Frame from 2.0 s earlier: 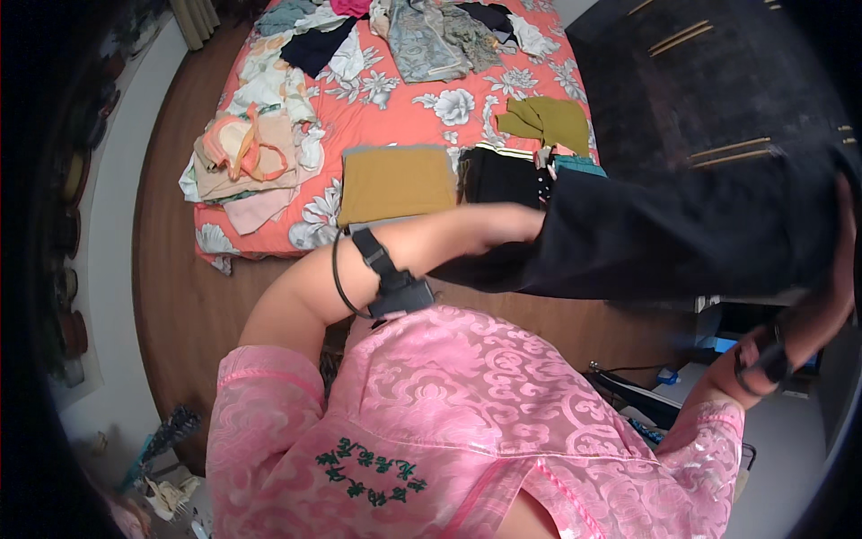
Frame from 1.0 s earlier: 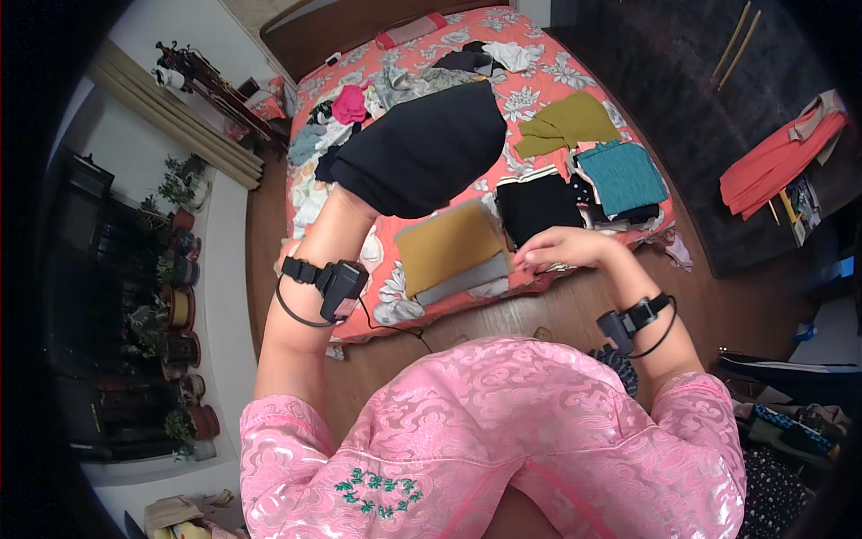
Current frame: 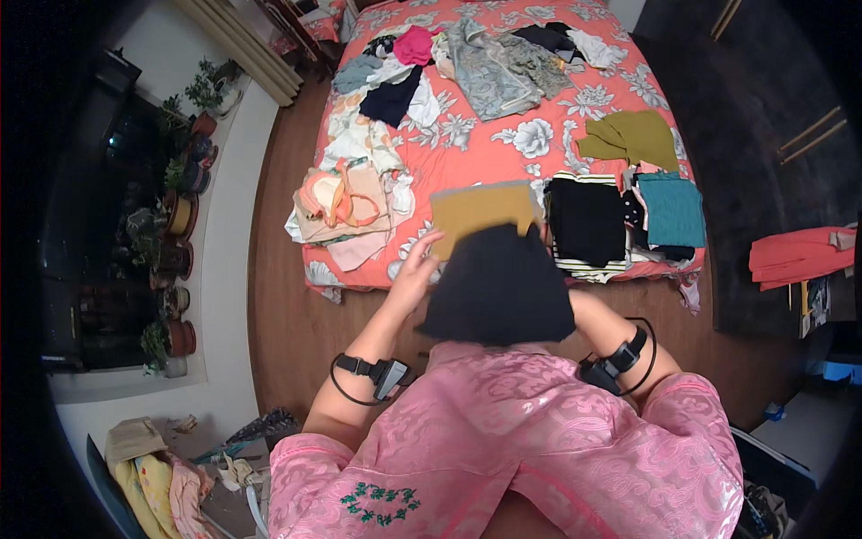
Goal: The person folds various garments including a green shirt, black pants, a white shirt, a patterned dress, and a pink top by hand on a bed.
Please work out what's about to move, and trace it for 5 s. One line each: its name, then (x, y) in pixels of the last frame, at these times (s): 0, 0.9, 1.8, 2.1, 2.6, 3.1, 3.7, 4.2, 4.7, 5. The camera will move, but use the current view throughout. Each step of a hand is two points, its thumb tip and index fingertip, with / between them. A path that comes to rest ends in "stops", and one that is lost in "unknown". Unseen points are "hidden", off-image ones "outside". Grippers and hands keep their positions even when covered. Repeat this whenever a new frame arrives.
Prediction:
black garment: (496, 287) (468, 301) (489, 222) stops
navy blue garment: (391, 98) (391, 98) (391, 98) (391, 98) (391, 98) (388, 96) (372, 97) (450, 128) (499, 216) (500, 200)
left hand: (438, 264)/(447, 250) (455, 267)/(482, 272) (411, 226)/(415, 230) (401, 202)/(408, 205) (383, 151)/(384, 156) (398, 143)/(394, 125) (389, 117)/(392, 110) (433, 201)/(447, 190) (449, 189)/(488, 196) (436, 186)/(463, 184)
right hand: (506, 294)/(486, 279) (503, 323)/(499, 311) (543, 246)/(545, 243) (536, 247)/(536, 246) (543, 257)/(542, 261) (498, 277)/(502, 285) (495, 247)/(497, 250) (468, 171)/(476, 159) (556, 236)/(533, 198) (615, 226)/(567, 210)

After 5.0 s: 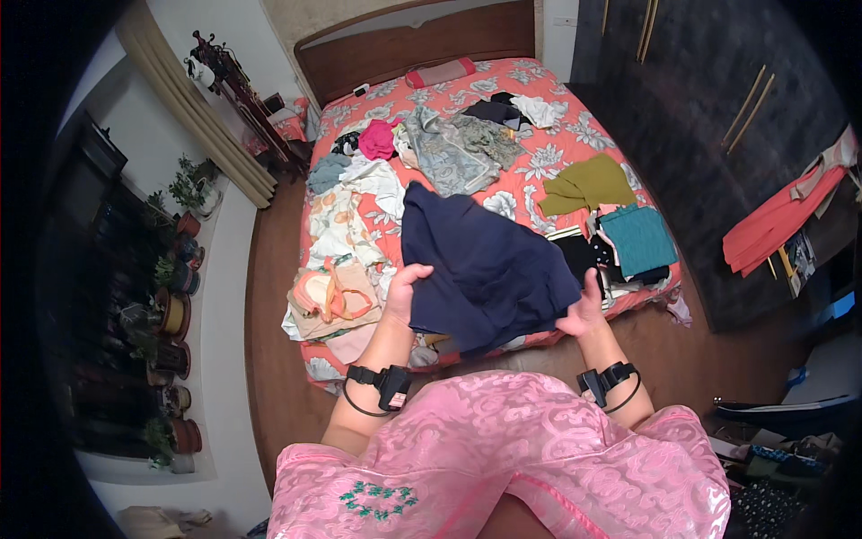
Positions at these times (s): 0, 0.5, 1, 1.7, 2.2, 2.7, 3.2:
navy blue garment: (482, 269) (477, 303) (479, 343) (487, 307) stops
left hand: (425, 267)/(448, 262) (408, 292)/(431, 286) (427, 331)/(445, 330) (375, 297)/(379, 302) (415, 217)/(416, 216) (402, 202)/(403, 206) (329, 165)/(327, 167)
right hand: (586, 268)/(542, 266) (534, 298)/(519, 283) (524, 333)/(519, 317) (555, 325)/(567, 321) (527, 357)/(538, 351) (517, 356)/(529, 349) (502, 299)/(506, 282)

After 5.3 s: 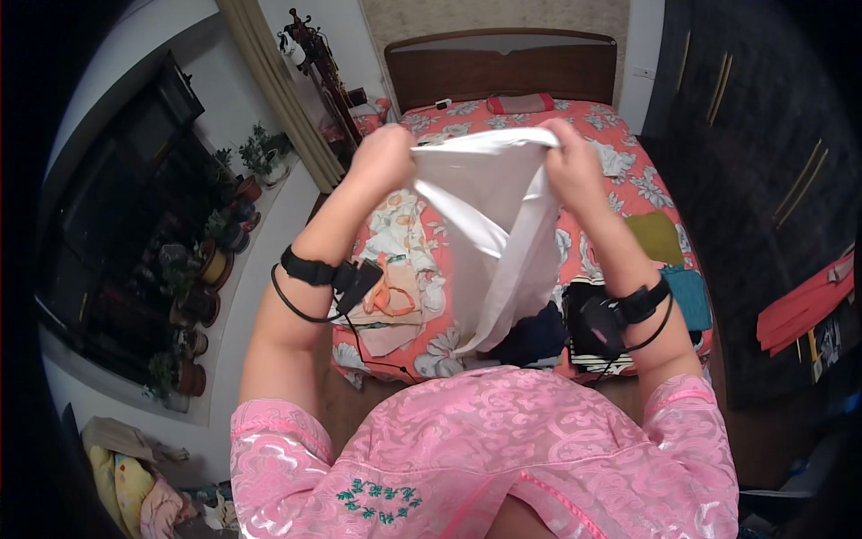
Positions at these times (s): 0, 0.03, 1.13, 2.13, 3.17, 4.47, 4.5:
white long-sleeved shirt: (492, 222) (491, 222) (515, 203) (512, 197) (499, 210) (523, 208) (523, 216)
left hand: (405, 158)/(407, 151) (399, 156)/(402, 149) (356, 132)/(363, 128) (385, 123)/(399, 121) (407, 131)/(418, 133) (411, 211)/(414, 207) (412, 234)/(414, 229)
right hand: (554, 146)/(542, 132) (556, 141)/(545, 129) (641, 104)/(644, 98) (636, 130)/(627, 132) (571, 109)/(569, 116) (622, 206)/(621, 202) (624, 228)/(622, 225)

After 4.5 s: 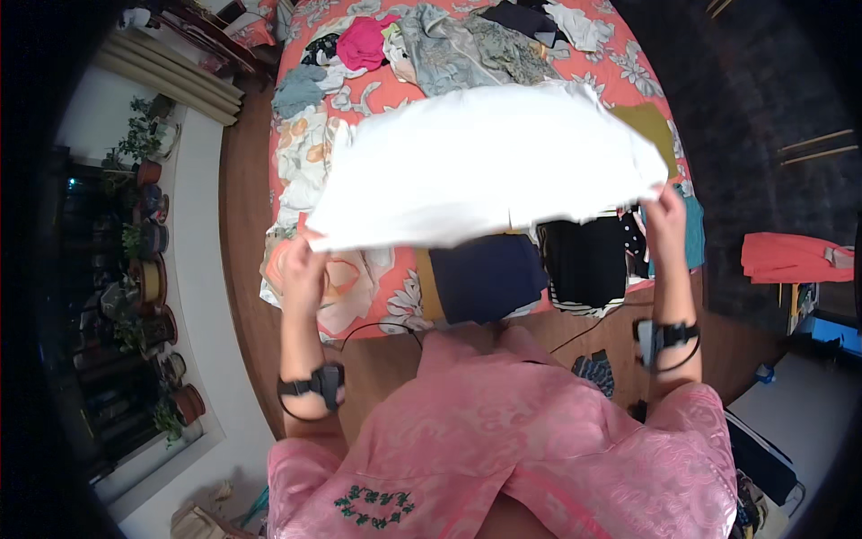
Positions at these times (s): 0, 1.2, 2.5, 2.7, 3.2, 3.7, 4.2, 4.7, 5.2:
white long-sleeved shirt: (485, 162) (473, 227) (473, 228) (477, 228) (480, 230) (477, 232) (470, 229) (475, 230) (477, 232)
left hand: (324, 248)/(324, 237) (400, 324)/(404, 322) (416, 294)/(415, 291) (421, 309)/(420, 303) (397, 296)/(396, 296) (386, 277)/(392, 277) (357, 259)/(360, 250) (442, 327)/(448, 309) (438, 320)/(455, 305)
right hand: (643, 199)/(640, 190) (588, 200)/(594, 201) (556, 258)/(549, 253) (581, 269)/(571, 255) (580, 288)/(578, 293) (440, 304)/(429, 290) (437, 307)/(431, 288) (467, 328)/(468, 325) (540, 265)/(544, 268)

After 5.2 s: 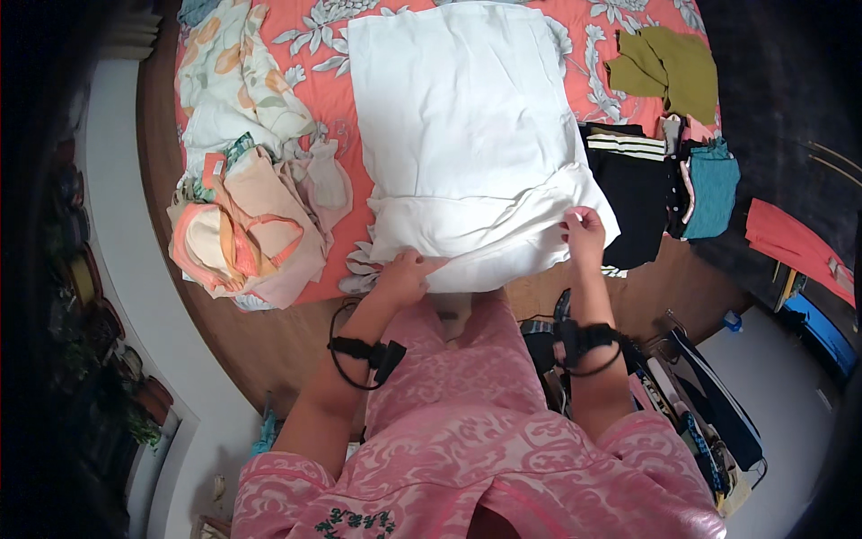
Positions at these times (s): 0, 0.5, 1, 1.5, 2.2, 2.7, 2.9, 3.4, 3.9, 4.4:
white long-sleeved shirt: (471, 151) (470, 148) (461, 146) (453, 143) (494, 226) (487, 216) (477, 213) (478, 218) (468, 224) (492, 301)
left hand: (421, 282)/(443, 259) (426, 297)/(436, 279) (360, 71)/(357, 75) (358, 31)/(364, 32) (356, 305)/(357, 307) (450, 304)/(457, 300) (477, 289)/(486, 290) (496, 274)/(502, 273) (491, 271)/(501, 269) (454, 309)/(464, 285)
right hand: (567, 211)/(569, 214) (591, 233)/(596, 227) (573, 104)/(577, 101) (527, 53)/(555, 50) (628, 242)/(627, 236) (514, 162)/(513, 145) (473, 152)/(474, 135) (500, 208)/(505, 190) (505, 222)/(497, 225) (569, 314)/(505, 314)

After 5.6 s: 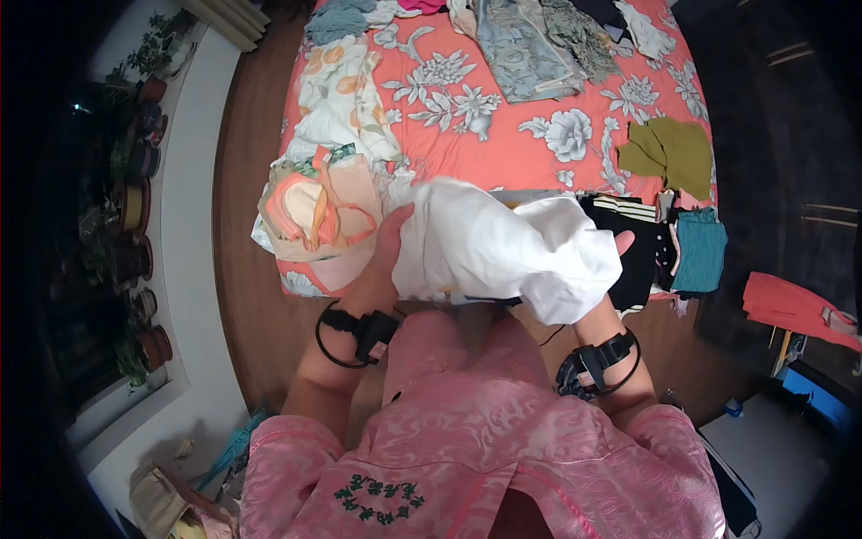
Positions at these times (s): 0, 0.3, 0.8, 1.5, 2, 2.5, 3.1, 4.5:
white long-sleeved shirt: (501, 253) (499, 283) (493, 302) (534, 302) (553, 237) (596, 212) (665, 250) (626, 253)
left hand: (412, 209)/(449, 207) (427, 249)/(455, 244) (400, 220)/(431, 227) (367, 197)/(451, 202) (486, 177)/(507, 168) (559, 147)/(570, 163) (641, 197)/(632, 194) (581, 217)/(578, 193)
right hand: (633, 251)/(566, 210) (514, 321)/(506, 266) (515, 348)/(518, 308) (569, 310)/(546, 280) (617, 204)/(593, 192) (663, 205)/(650, 197) (694, 304)/(684, 293) (622, 297)/(638, 296)

